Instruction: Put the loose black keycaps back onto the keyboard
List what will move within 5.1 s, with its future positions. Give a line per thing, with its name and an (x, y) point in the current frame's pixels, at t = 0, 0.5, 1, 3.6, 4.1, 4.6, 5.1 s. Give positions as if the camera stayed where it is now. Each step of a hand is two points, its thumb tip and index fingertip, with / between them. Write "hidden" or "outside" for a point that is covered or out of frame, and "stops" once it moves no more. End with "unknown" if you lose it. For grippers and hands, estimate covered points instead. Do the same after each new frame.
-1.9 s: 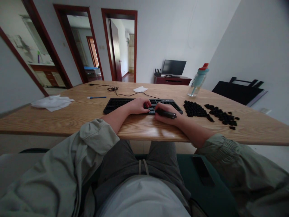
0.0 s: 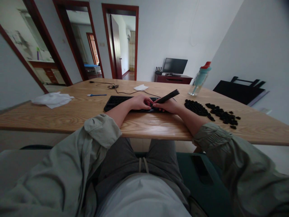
black handheld pry tool: (167, 97) (169, 100) (169, 99) (155, 94) (155, 96) (155, 96) (145, 93)
right hand: (154, 106)/(154, 106) (156, 107)/(156, 105) (157, 102)/(158, 103) (144, 98)/(151, 101) (148, 101)/(148, 103) (147, 99)/(149, 100) (147, 101)/(146, 101)

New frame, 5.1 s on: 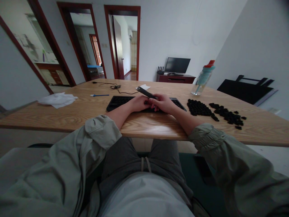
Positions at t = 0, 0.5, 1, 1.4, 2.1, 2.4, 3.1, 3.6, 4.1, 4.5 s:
black handheld pry tool: (147, 93) (141, 88) (136, 89) (136, 90) (137, 90) (137, 90) (136, 90) (136, 90) (144, 89) (144, 92)
left hand: (151, 106)/(152, 108) (145, 86)/(145, 87) (143, 88)/(143, 86) (143, 90)/(143, 87) (144, 90)/(143, 87) (144, 90)/(143, 87) (144, 89)/(143, 87) (144, 89)/(143, 86) (149, 90)/(150, 86) (143, 96)/(150, 95)
right hand: (149, 100)/(148, 101) (152, 99)/(152, 94) (148, 106)/(152, 108) (148, 107)/(150, 107) (147, 107)/(149, 109) (146, 107)/(149, 109) (150, 105)/(154, 107) (152, 106)/(154, 108) (158, 109)/(158, 110) (157, 111)/(157, 110)

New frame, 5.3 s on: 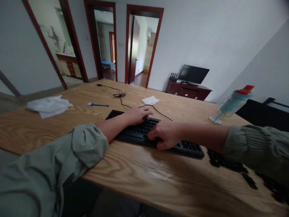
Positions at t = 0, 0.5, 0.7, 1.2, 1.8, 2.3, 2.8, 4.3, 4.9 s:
black handheld pry tool: (146, 117) (147, 117) (147, 117) (147, 117) (148, 117) (126, 99) (107, 104) hidden (96, 114)
black keycap: hidden hidden hidden hidden hidden hidden (169, 124) (164, 122) (153, 127)
left hand: (147, 118)/(153, 115) (146, 119)/(153, 116) (146, 119)/(153, 116) (148, 119)/(154, 116) (148, 119)/(155, 115) (130, 100)/(131, 94) (112, 108)/(112, 103) (114, 122)/(108, 116) (152, 133)/(151, 126)
right hand: (158, 147)/(157, 145) (160, 149)/(157, 146) (159, 149)/(156, 146) (157, 147)/(156, 146) (170, 145)/(165, 145) (180, 135)/(173, 128) (169, 129)/(167, 122) (161, 128)/(161, 118) (155, 129)/(151, 126)

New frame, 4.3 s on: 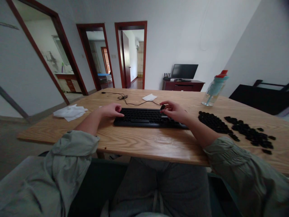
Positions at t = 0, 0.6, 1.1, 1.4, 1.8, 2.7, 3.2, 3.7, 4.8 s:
black keycap: (163, 107) (154, 111) (119, 111) (120, 114) (119, 114) (120, 114) (120, 116) hidden hidden
left hand: (124, 116)/(118, 113) (154, 114)/(153, 111) (119, 113)/(119, 112) (119, 117)/(120, 116) (119, 116)/(120, 114) (120, 116)/(121, 115) (116, 117)/(123, 116) stops
right hand: (161, 112)/(159, 106) (156, 113)/(153, 111) (163, 112)/(161, 110) (162, 114)/(160, 113) (162, 114)/(160, 113) (161, 115)/(159, 114) stops

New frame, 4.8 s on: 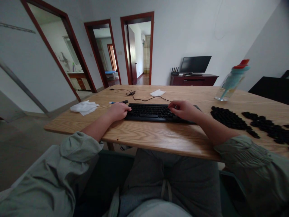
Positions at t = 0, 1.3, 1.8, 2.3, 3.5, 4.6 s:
left hand: (126, 111)/(131, 111) (126, 110)/(130, 111) (126, 111)/(131, 112) (119, 149)/(130, 143) (145, 183)/(148, 169) (150, 191)/(157, 184)
right hand: (172, 110)/(169, 111) (172, 110)/(170, 111) (175, 110)/(173, 112) (197, 188)/(212, 173) (246, 187)/(228, 171) (216, 123)/(217, 121)

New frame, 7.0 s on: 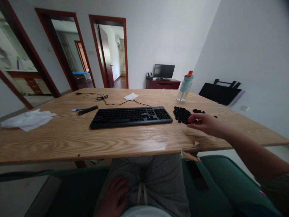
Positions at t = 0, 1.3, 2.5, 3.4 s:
black keycap: hidden hidden (138, 111) (137, 120)
left hand: (125, 198)/(130, 191) (126, 201)/(135, 194) (135, 113)/(137, 109) (135, 122)/(136, 121)

